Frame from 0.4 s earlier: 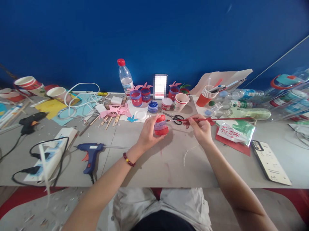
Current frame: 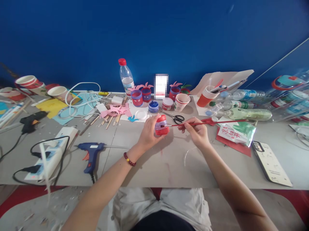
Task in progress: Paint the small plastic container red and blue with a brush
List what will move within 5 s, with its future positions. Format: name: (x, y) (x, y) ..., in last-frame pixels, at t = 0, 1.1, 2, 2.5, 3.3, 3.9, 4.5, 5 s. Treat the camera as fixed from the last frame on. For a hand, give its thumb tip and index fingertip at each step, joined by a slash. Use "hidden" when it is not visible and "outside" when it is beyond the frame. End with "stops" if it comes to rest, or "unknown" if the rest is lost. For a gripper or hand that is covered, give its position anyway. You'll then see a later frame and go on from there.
long red paintbrush: (199, 124) (204, 122) (205, 122) (199, 126) (200, 125) (203, 122) (209, 120) (187, 137)
right hand: (186, 122)/(185, 125) (187, 120)/(186, 124) (188, 120)/(187, 124) (181, 124)/(180, 127) (183, 124)/(182, 125) (186, 121)/(185, 123) (192, 116)/(190, 119) (172, 142)/(176, 124)

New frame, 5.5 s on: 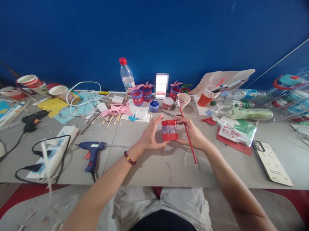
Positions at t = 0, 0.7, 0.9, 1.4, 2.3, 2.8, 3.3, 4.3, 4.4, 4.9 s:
long red paintbrush: (187, 132) (200, 131) (221, 126) (209, 79) (170, 90) stops
right hand: (174, 140)/(178, 124) (188, 126)/(183, 117) (205, 116)/(193, 111) (181, 85)/(179, 88) (161, 95)/(159, 99) stops

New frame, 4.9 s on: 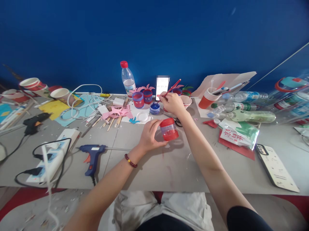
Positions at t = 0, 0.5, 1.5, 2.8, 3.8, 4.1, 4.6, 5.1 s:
small red and blue painted plastic container: (168, 130) (169, 130) (169, 130) (168, 130) (162, 126) (162, 128) stops
long red paintbrush: (169, 91) (167, 90) (167, 91) (180, 85) (207, 120) (205, 120) (210, 118) (205, 120)
right hand: (160, 97)/(159, 100) (160, 97)/(159, 100) (160, 97)/(158, 100) (166, 90)/(164, 96) (192, 118)/(190, 119) (190, 120)/(187, 123) (192, 119)/(189, 121) (189, 121)/(186, 124)

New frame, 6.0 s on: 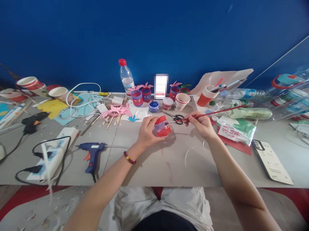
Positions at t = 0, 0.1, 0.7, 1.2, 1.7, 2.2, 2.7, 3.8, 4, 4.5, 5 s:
long red paintbrush: (203, 116) (207, 114) (203, 117) (202, 117) (206, 115) (203, 117) (207, 116) (207, 116) (212, 114) (205, 116) (207, 115)

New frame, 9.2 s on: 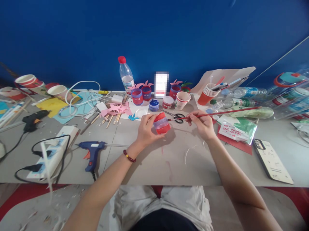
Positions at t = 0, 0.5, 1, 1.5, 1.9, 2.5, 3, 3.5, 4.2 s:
long red paintbrush: (211, 114) (225, 111) (208, 80) (176, 81) (168, 88) stops
right hand: (189, 115)/(188, 120) (195, 108)/(193, 110) (177, 85)/(175, 89) (162, 90)/(161, 93) (158, 96)/(156, 100) stops

